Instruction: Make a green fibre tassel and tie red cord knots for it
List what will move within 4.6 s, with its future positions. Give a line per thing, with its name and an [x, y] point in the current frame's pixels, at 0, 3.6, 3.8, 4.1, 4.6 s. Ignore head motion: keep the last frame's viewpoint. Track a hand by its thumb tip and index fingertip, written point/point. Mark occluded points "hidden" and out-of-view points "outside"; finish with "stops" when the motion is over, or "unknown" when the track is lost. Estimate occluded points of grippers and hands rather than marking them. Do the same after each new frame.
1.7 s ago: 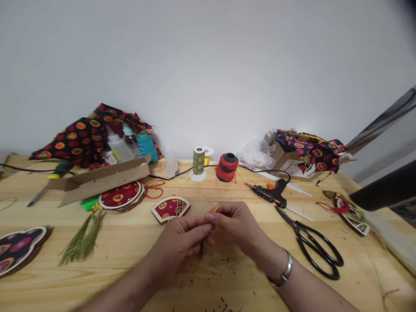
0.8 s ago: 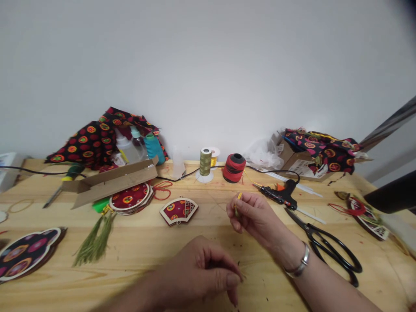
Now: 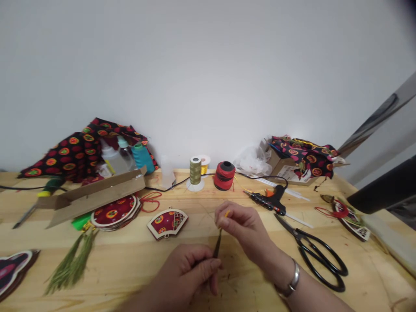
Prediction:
small green fibre tassel with yellow top: [219, 238] [244, 219] stops
spool of red cord: [224, 176] [224, 176] [224, 176] [224, 176] [226, 203]
right hand: [219, 221]/[222, 231] [235, 185]/[233, 188] [235, 184]/[233, 189] [216, 162]/[222, 152] [236, 211]/[223, 179]

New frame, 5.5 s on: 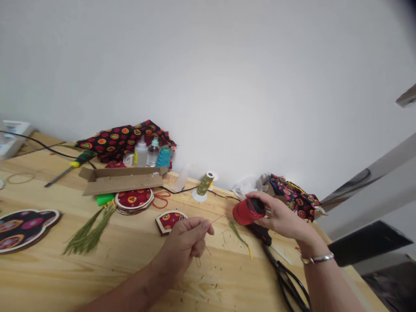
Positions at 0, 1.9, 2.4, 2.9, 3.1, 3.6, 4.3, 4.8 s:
spool of red cord: [248, 211] [225, 205] [223, 204] [227, 194] stops
length of red cord: [220, 218] [216, 237] [214, 267] [216, 277] [222, 278] [231, 228] [245, 248] [243, 242]
left hand: [209, 221]/[209, 234] [203, 218]/[206, 220] [211, 226]/[215, 232] [215, 230]/[219, 236] [222, 233]/[222, 244] [203, 252]/[206, 267] [229, 205]/[227, 190] [232, 203]/[231, 208]

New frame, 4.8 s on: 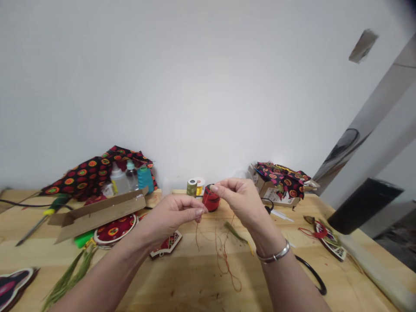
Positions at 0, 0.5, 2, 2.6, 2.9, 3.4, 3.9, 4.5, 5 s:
length of red cord: [220, 247] [219, 242] [214, 247] [205, 244] [206, 245] [217, 245] [221, 238] [211, 250] [215, 257]
left hand: [205, 209]/[206, 214] [207, 193]/[210, 199] [198, 183]/[202, 184] [202, 189]/[207, 188] [204, 185]/[213, 183] [222, 213]/[228, 222] [229, 227]/[230, 239] [200, 201]/[211, 192] [203, 236]/[204, 248]
right hand: [211, 186]/[211, 194] [211, 183]/[208, 190] [217, 203]/[227, 216] [200, 202]/[194, 198] [204, 195]/[204, 200] [231, 173]/[232, 180] [242, 169]/[244, 175] [207, 202]/[209, 212] [197, 229]/[200, 236]

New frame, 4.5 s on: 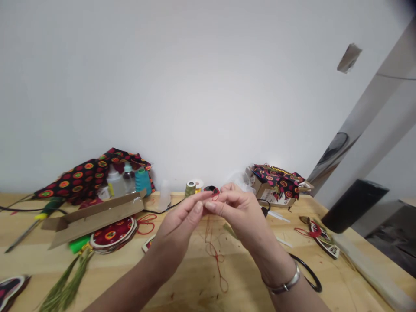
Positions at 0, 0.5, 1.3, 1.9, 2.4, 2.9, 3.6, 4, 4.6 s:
black scissors: [303, 270] [303, 270] [285, 269] [225, 265] [223, 265] [225, 267] [254, 271] [219, 244] [211, 257]
length of red cord: [213, 250] [216, 258] [212, 254] [197, 266] [196, 269] [208, 254] [209, 256] [188, 272] [182, 266]
left hand: [202, 203]/[211, 194] [203, 238]/[205, 250] [195, 246]/[196, 249] [188, 237]/[187, 246] [197, 246]/[195, 243] [203, 257]/[202, 260] [180, 229]/[194, 240] [155, 220]/[187, 228] [153, 225]/[183, 224]
right hand: [208, 204]/[210, 213] [198, 231]/[201, 237] [303, 277]/[287, 264] [230, 276]/[229, 272] [232, 281]/[227, 267] [235, 282]/[233, 277] [245, 274]/[254, 286] [229, 233]/[209, 262] [224, 234]/[202, 289]

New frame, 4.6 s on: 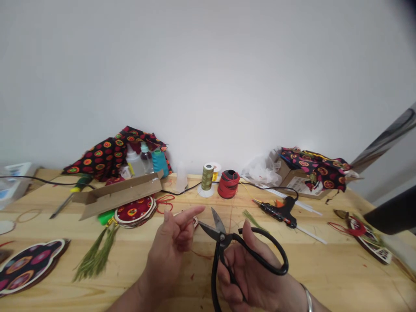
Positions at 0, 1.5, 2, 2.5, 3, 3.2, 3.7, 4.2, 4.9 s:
black scissors: [235, 249] [234, 259] [237, 256] [320, 268] [328, 278] stops
length of red cord: [202, 253] [205, 254] [205, 255] [226, 244] [228, 243] [226, 243] [225, 245] [201, 231] [222, 231]
left hand: [169, 208]/[201, 208] [206, 222]/[211, 215] [206, 223]/[209, 218] [199, 216]/[202, 214] [208, 222]/[214, 226] [210, 223]/[215, 230] [205, 221]/[212, 226] [197, 216]/[202, 221] [193, 212]/[198, 217]
right hand: [247, 222]/[225, 280] [242, 243]/[219, 279] [234, 240]/[228, 274] [314, 267]/[326, 285] [248, 219]/[245, 221] [218, 222]/[218, 215] [240, 249]/[248, 268] [195, 269]/[190, 262] [236, 208]/[233, 216]

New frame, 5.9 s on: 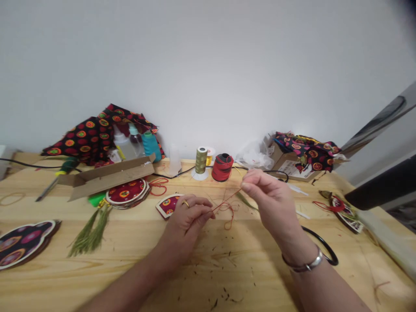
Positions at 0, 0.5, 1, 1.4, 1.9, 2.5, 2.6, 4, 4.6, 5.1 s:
length of red cord: [226, 204] [224, 212] [206, 211] [215, 207] [212, 207] [211, 241] [209, 207] [210, 216] [193, 255] [193, 256]
left hand: [209, 212]/[215, 222] [219, 221]/[232, 240] [206, 209]/[208, 215] [203, 204]/[206, 210] [204, 207]/[204, 212] [211, 215]/[208, 229] [200, 213]/[196, 225] [203, 235]/[195, 252] [213, 218]/[213, 229] [213, 218]/[215, 229]
right hand: [242, 183]/[245, 191] [229, 195]/[230, 203] [207, 245]/[204, 261] [198, 302]/[198, 311] outside [223, 227]/[201, 206] [226, 203]/[217, 205] [233, 192]/[225, 183] [212, 217]/[204, 213] [211, 219]/[211, 219]

